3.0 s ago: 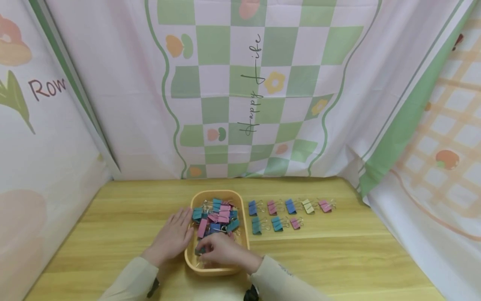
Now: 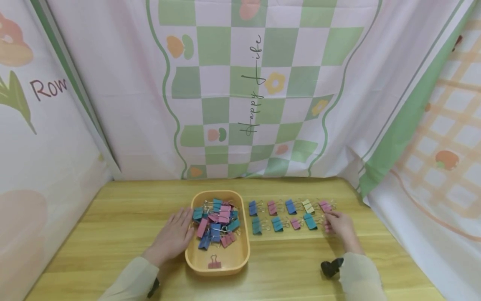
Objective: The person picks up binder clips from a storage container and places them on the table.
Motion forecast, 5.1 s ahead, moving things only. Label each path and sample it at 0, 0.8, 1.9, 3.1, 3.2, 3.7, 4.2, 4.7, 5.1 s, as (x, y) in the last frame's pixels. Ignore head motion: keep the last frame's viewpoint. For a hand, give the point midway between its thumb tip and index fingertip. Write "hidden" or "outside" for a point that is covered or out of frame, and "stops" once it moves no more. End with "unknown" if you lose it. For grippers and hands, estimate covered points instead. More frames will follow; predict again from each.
small pink binder clip: (215, 264) (215, 264) (214, 264) (301, 195) (307, 197) (328, 212) (328, 220) stops
right hand: (335, 213) (249, 223) (224, 256) (318, 192) (326, 194) (344, 209) (345, 215) (330, 185) (293, 183)

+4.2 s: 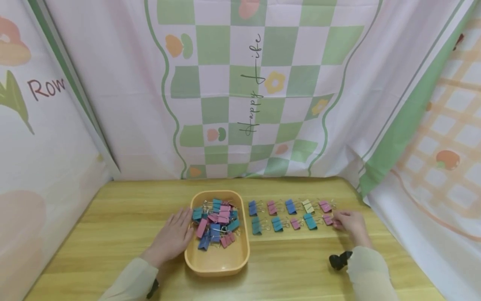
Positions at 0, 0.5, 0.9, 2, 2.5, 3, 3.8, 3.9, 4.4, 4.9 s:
pink binder clip: (202, 228) (202, 228) (202, 228) (202, 228) (202, 230) (202, 231) (213, 223) (223, 217) (285, 191) (329, 192)
right hand: (346, 215) (330, 185) (293, 183) (218, 225) (215, 232) (218, 230) (234, 216) (243, 210) (306, 183) (350, 187)

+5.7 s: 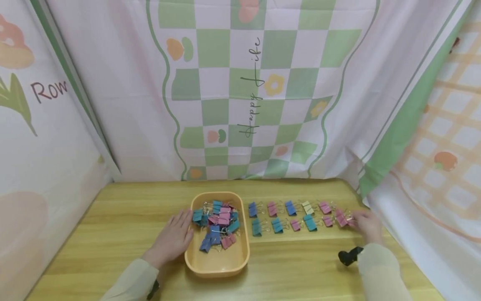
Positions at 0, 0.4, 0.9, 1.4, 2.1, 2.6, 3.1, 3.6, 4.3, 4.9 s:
large blue binder clip: (215, 235) (215, 235) (215, 235) (215, 235) (215, 235) (215, 235) (215, 235) (213, 231) (211, 239) (239, 230)
right hand: (364, 216) (362, 218) (368, 217) (359, 178) (273, 176) (233, 212) (221, 239) (219, 245) (226, 243) (261, 230)

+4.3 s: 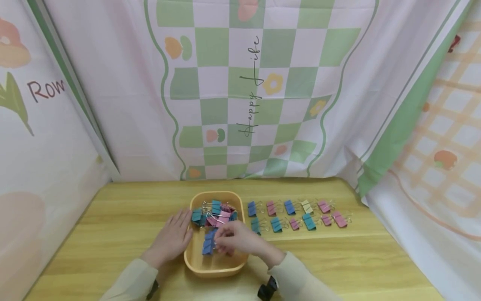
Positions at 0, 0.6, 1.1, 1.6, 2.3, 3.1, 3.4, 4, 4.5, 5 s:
large blue binder clip: (210, 239) (238, 230) (257, 235) (259, 247) stops
large blue binder clip: (207, 249) (207, 249) (207, 249) (207, 249) (207, 249) (207, 249) (207, 249) (208, 245) (205, 247) (230, 227)
right hand: (225, 243) (260, 230) (280, 235) (280, 244) (279, 243) (253, 210) (235, 222) (223, 237) (224, 236) (250, 219)

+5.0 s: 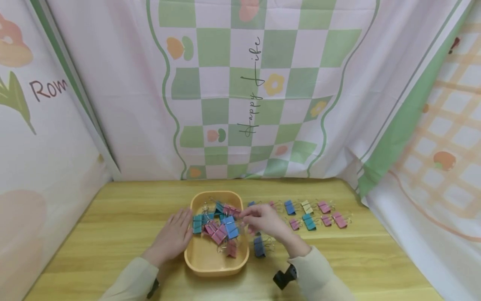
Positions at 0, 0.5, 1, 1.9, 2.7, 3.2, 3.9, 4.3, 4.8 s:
large blue binder clip: (231, 227) (268, 224) (280, 240) stops
large pink binder clip: (219, 235) (219, 235) (219, 235) (219, 235) (219, 235) (221, 238) (227, 229) (251, 220) (286, 216)
right hand: (251, 219) (288, 217) (299, 232) (292, 210) (223, 217) (222, 223) (239, 212) (265, 203) (304, 203)

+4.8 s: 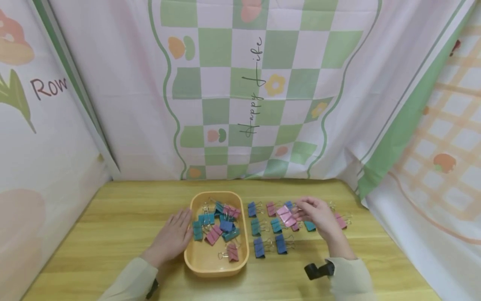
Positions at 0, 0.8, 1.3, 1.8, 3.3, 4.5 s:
large pink binder clip: (286, 217) (303, 243) stops
large pink binder clip: (213, 235) (213, 235) (213, 235) (213, 235) (222, 229) (306, 221)
right hand: (304, 203) (320, 231) (320, 219) (273, 199) (230, 217) (327, 212)

